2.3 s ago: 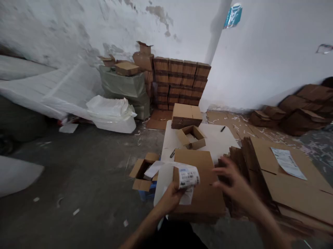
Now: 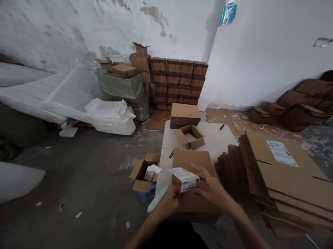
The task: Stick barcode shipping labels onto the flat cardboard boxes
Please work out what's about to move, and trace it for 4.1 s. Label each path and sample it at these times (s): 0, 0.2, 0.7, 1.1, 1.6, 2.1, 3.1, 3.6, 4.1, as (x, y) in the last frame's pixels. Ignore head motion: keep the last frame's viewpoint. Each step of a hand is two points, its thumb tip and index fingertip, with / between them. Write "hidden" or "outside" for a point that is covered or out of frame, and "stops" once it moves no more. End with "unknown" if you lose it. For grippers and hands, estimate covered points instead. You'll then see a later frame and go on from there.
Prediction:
flat brown cardboard box: (194, 181) (194, 181) (194, 181) (197, 181) (197, 177) (194, 182) (209, 192) (240, 184) (289, 170)
strip of white barcode labels: (178, 181) (172, 186) (166, 194) (172, 197) (166, 189) (162, 195) (167, 183) (158, 186) (166, 191)
single white shipping label: hidden (178, 183) (194, 168) (194, 167) (196, 160) (194, 167) (219, 181) (243, 171) (283, 155)
left hand: (186, 195)/(187, 187) (175, 182)/(180, 181) (157, 180)/(159, 176) (166, 181)/(168, 180) (162, 176)/(165, 170) (158, 181)/(166, 178) (172, 178)/(172, 178) (162, 178)/(161, 171) (166, 181)/(172, 181)
right hand: (193, 187)/(189, 174) (187, 189)/(181, 187) (193, 158)/(196, 155) (209, 171)/(215, 168) (216, 169)/(220, 164) (214, 176)/(217, 169) (240, 190)/(238, 183) unknown

